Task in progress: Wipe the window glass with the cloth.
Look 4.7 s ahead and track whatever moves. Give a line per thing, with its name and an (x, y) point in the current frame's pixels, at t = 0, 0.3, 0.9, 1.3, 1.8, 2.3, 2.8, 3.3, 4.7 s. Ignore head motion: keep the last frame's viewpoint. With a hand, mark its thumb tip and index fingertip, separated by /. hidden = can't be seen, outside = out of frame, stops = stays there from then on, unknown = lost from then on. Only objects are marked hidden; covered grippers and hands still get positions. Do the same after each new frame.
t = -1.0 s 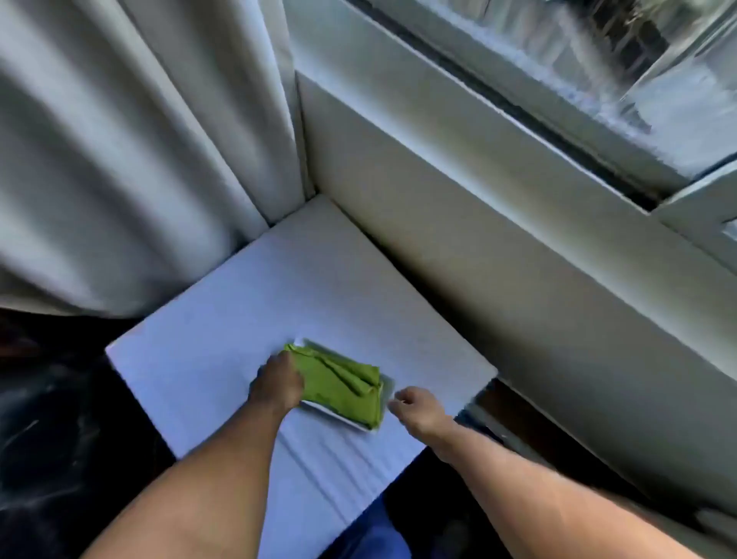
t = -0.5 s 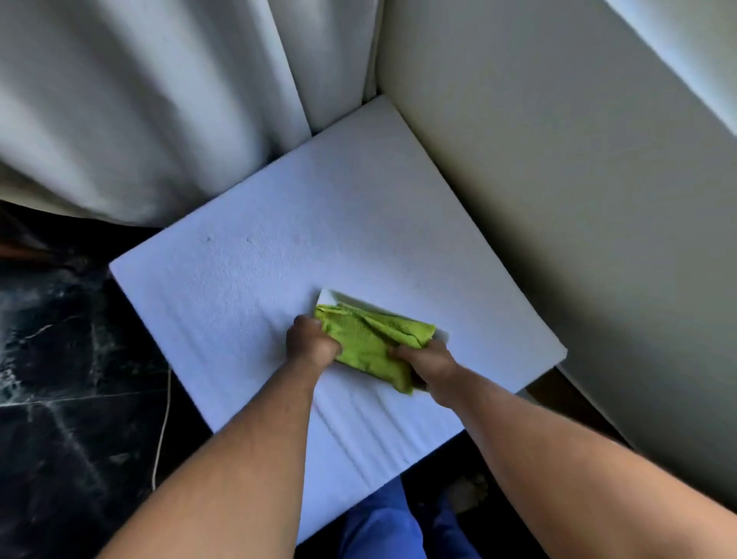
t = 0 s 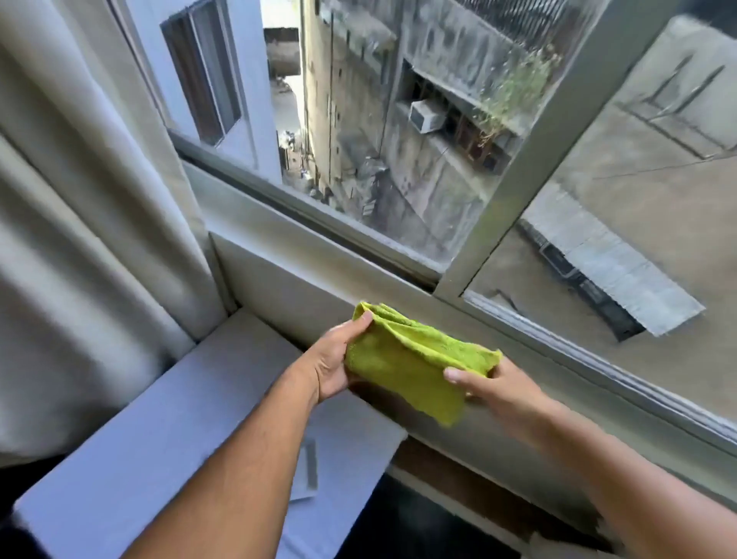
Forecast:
green cloth: (415, 362) outside hidden hidden hidden hidden hidden hidden hidden
left hand: (375, 314)/(387, 324) outside unknown
right hand: (436, 384)/(434, 360) outside unknown

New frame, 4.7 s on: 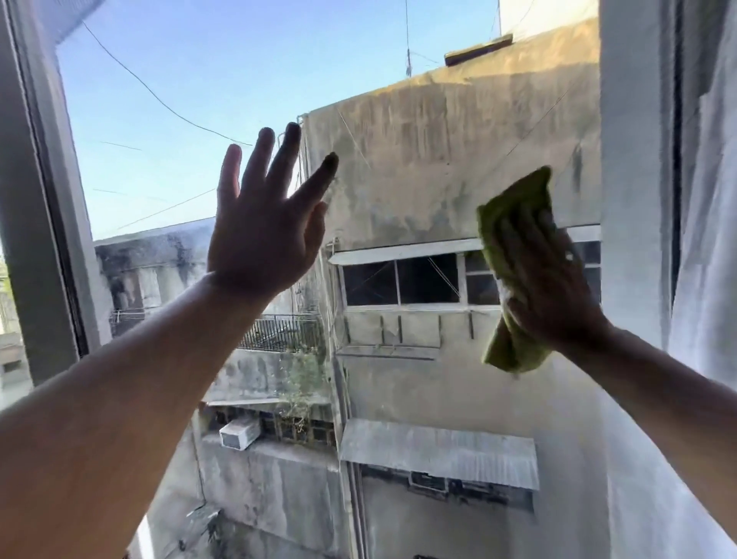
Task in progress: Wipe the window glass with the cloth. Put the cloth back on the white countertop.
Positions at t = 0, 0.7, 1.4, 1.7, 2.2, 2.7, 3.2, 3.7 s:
green cloth: (518, 265) (428, 300) (369, 400) (570, 178) (355, 377) (342, 419) outside hidden
left hand: (316, 199)/(322, 155) (312, 206)/(320, 158) (311, 208)/(315, 159) (318, 211)/(324, 163) (306, 316)/(289, 288) (290, 418)/(281, 396) outside unknown
right hand: (506, 279)/(502, 214) (402, 329)/(392, 266) (381, 406)/(335, 389) (552, 179)/(556, 121) (362, 402)/(308, 379) (385, 428)/(386, 378) outside outside

